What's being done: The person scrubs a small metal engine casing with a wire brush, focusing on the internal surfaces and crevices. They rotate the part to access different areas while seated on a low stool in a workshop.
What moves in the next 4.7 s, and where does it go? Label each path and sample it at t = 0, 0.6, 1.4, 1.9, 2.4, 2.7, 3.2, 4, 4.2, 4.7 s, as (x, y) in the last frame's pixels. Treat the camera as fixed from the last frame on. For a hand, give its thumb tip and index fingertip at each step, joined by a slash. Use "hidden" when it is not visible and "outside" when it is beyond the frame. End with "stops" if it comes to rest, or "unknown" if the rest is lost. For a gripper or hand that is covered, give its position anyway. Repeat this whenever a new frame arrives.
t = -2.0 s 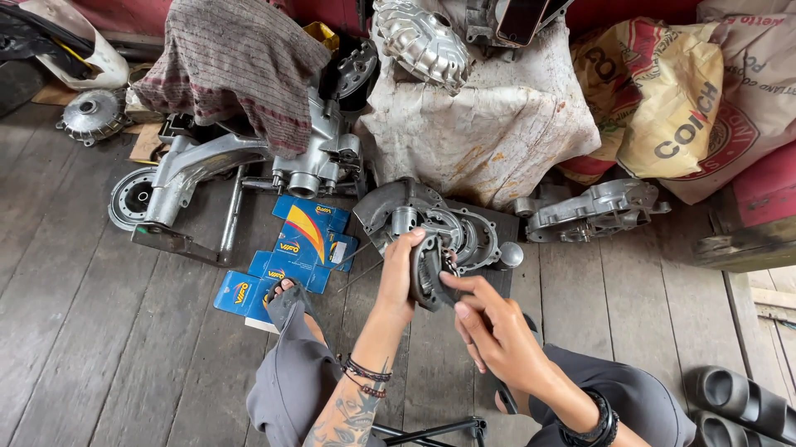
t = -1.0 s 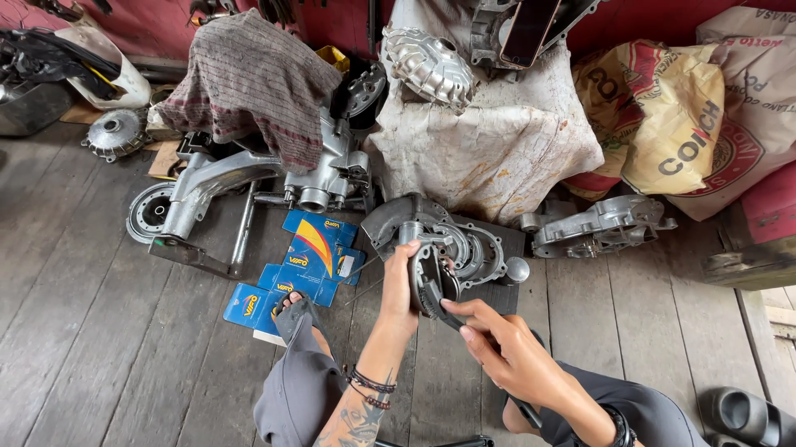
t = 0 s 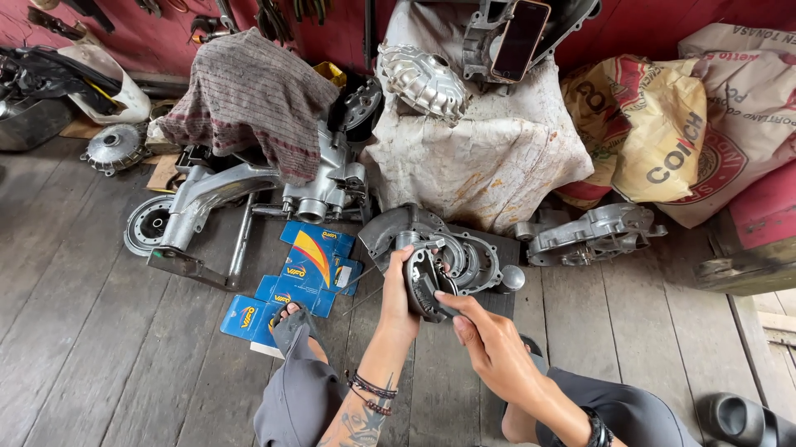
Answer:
left hand: (409, 248)/(435, 251) (412, 247)/(438, 252) (402, 243)/(425, 246) (409, 249)/(427, 256) (407, 248)/(423, 258) (428, 256)/(443, 264) (405, 245)/(427, 248) (410, 244)/(434, 250) (417, 246)/(439, 250) (428, 250)/(448, 260)
right hand: (459, 321)/(440, 298) (468, 308)/(454, 292) (446, 324)/(443, 312) (444, 332)/(439, 311) (445, 333)/(440, 312) (451, 322)/(448, 309) (445, 327)/(438, 308) (444, 321)/(439, 300) (446, 310)/(442, 291) (453, 306)/(447, 289)

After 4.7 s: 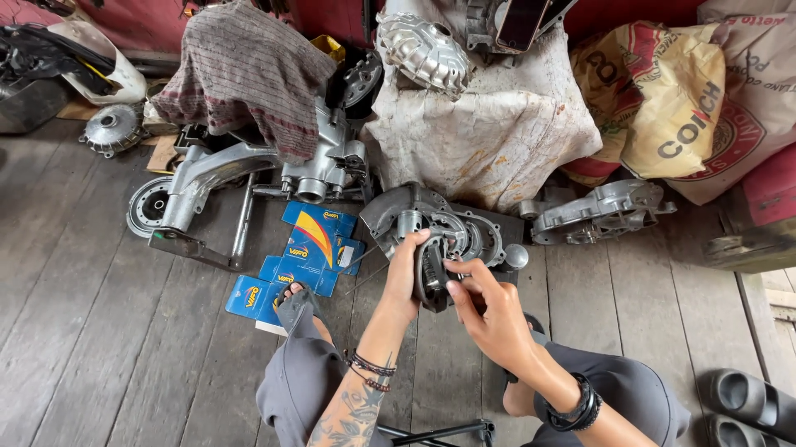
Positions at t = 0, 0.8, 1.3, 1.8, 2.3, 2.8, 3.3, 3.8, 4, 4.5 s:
small metal engine casing: (432, 273) (422, 267) (428, 270) (427, 267) (417, 263) (422, 271) (426, 272) (420, 258) (416, 256) (410, 257)
black-handled wire brush: (454, 282) (448, 287) (451, 285) (449, 290) (445, 304) (444, 294) (450, 285) (445, 287) (443, 284) (439, 290)
left hand: (428, 231)/(449, 240) (414, 230)/(422, 240) (425, 233)/(430, 249) (419, 231)/(435, 239) (407, 221)/(420, 234) (430, 226)/(434, 241) (433, 227)/(440, 244) (409, 219)/(417, 229) (399, 218)/(409, 229) (401, 223)/(406, 219)
right hand: (453, 287)/(447, 270) (449, 294)/(443, 276) (451, 291)/(446, 274) (447, 301)/(442, 283) (446, 306)/(438, 302) (449, 300)/(439, 291) (452, 288)/(443, 279) (447, 293)/(436, 286) (445, 288)/(434, 281) (440, 293)/(429, 285)

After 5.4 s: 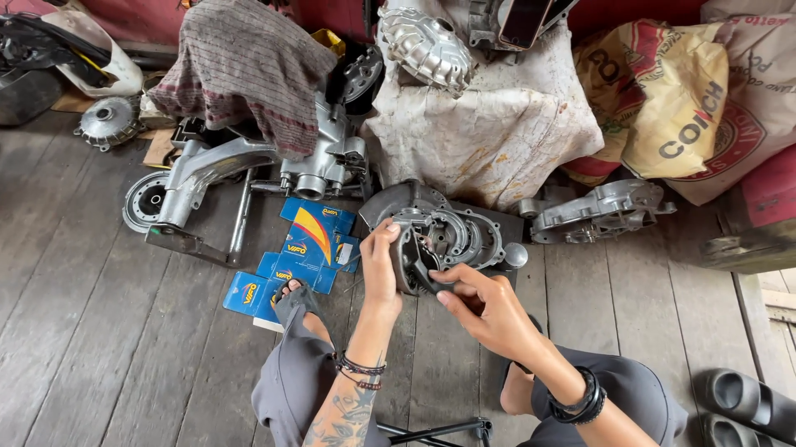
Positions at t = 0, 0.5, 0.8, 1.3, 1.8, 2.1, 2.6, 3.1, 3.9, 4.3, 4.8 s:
black-handled wire brush: (443, 287) (446, 288) (451, 286) (450, 288) (449, 294) (455, 288) (451, 286) (451, 292) (452, 292) (450, 290) (452, 308)

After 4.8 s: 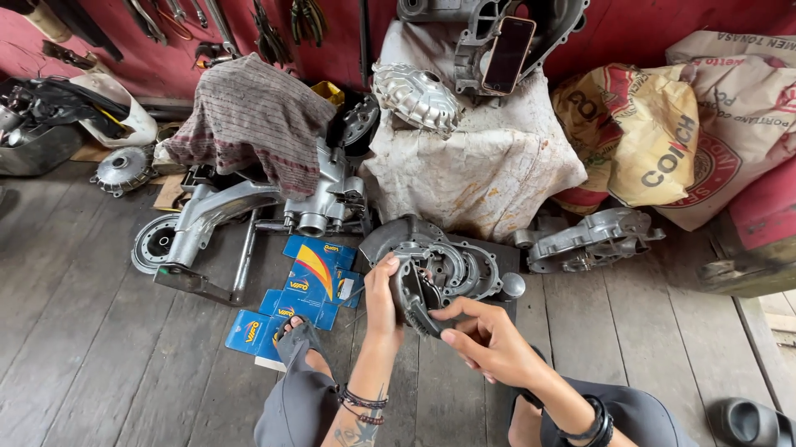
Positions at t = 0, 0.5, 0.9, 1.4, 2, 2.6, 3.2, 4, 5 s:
small metal engine casing: (413, 293) (409, 290) (414, 292) (413, 292) (419, 296) (430, 308) (422, 294) (432, 306) (426, 300)
black-handled wire brush: (446, 334) (441, 327) (443, 326) (441, 325) (444, 323) (455, 315) (448, 328) (458, 320) (450, 337)
left hand: (397, 261)/(405, 257) (391, 258)/(408, 261) (397, 257)/(414, 260) (395, 258)/(417, 259) (404, 259)/(428, 262) (429, 268)/(432, 283) (410, 260)/(430, 271) (428, 268)/(444, 279) (417, 263)/(433, 275)
right hand: (446, 332)/(433, 322) (439, 331)/(429, 320) (441, 334)/(432, 318) (439, 333)/(432, 319) (442, 330)/(432, 312) (454, 320)/(445, 304) (447, 335)/(436, 322) (455, 326)/(445, 313) (451, 340)/(440, 328)

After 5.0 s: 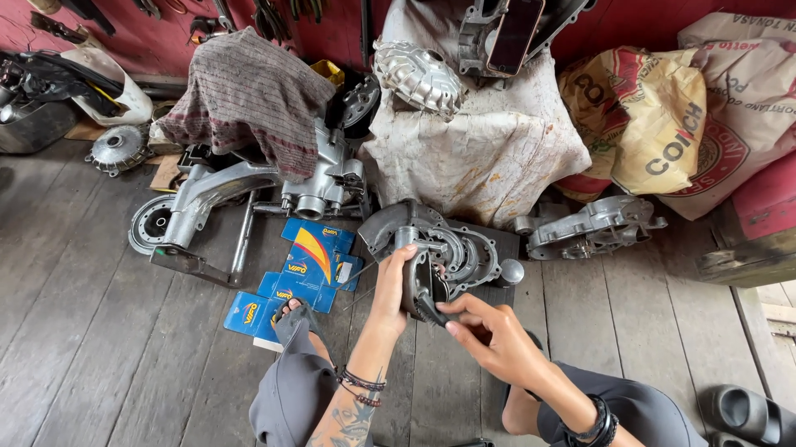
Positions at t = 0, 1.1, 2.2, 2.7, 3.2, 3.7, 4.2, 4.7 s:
small metal engine casing: (425, 284) (425, 282) (420, 279) (419, 277) (413, 272) (425, 286) (415, 272) (412, 273)
black-handled wire brush: (449, 322) (453, 305) (444, 314) (439, 312) (439, 310) (447, 300) (442, 309) (438, 306)
left hand: (416, 248)/(433, 260) (421, 242)/(424, 236) (418, 241)/(425, 248) (413, 239)/(420, 248) (397, 234)/(409, 245) (430, 244)/(433, 253) (405, 234)/(418, 241) (399, 235)/(415, 241)
right hand: (450, 325)/(439, 313) (456, 311)/(446, 288) (450, 318)/(437, 312) (446, 318)/(432, 309) (444, 314)/(431, 302) (453, 302)/(439, 285) (444, 313)/(430, 296) (443, 311)/(431, 295)

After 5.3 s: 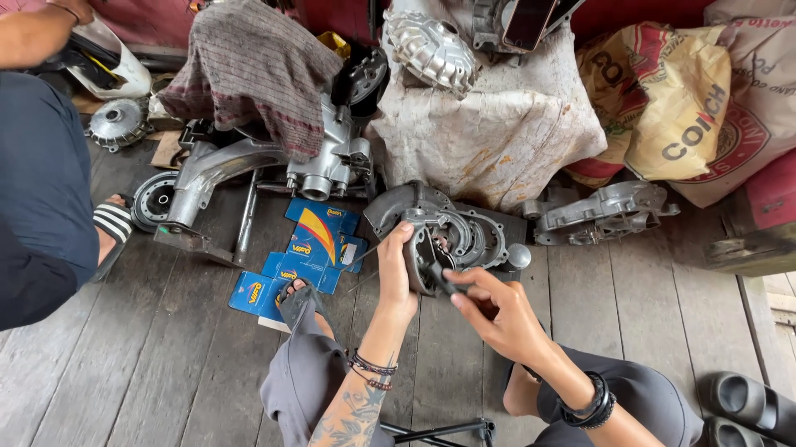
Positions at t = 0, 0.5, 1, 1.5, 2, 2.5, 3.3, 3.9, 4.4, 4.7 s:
black-handled wire brush: (455, 289) (456, 291) (450, 293) (468, 275) (462, 291) (461, 305) (473, 307) (474, 308) (469, 312) (492, 278)
left hand: (417, 222)/(428, 227) (417, 234)/(435, 239) (413, 233)/(433, 239) (421, 222)/(430, 227) (427, 220)/(439, 233) (439, 225)/(443, 244) (440, 227)/(445, 239) (440, 238)/(446, 239) (420, 230)/(436, 230) (416, 227)/(430, 225)
right hand: (459, 296)/(445, 282) (455, 295)/(443, 280) (449, 297)/(437, 281) (474, 274)/(450, 261) (464, 298)/(456, 267) (465, 312)/(449, 289) (477, 314)/(460, 291) (478, 315)/(458, 291) (472, 319)/(453, 291) (497, 285)/(493, 266)

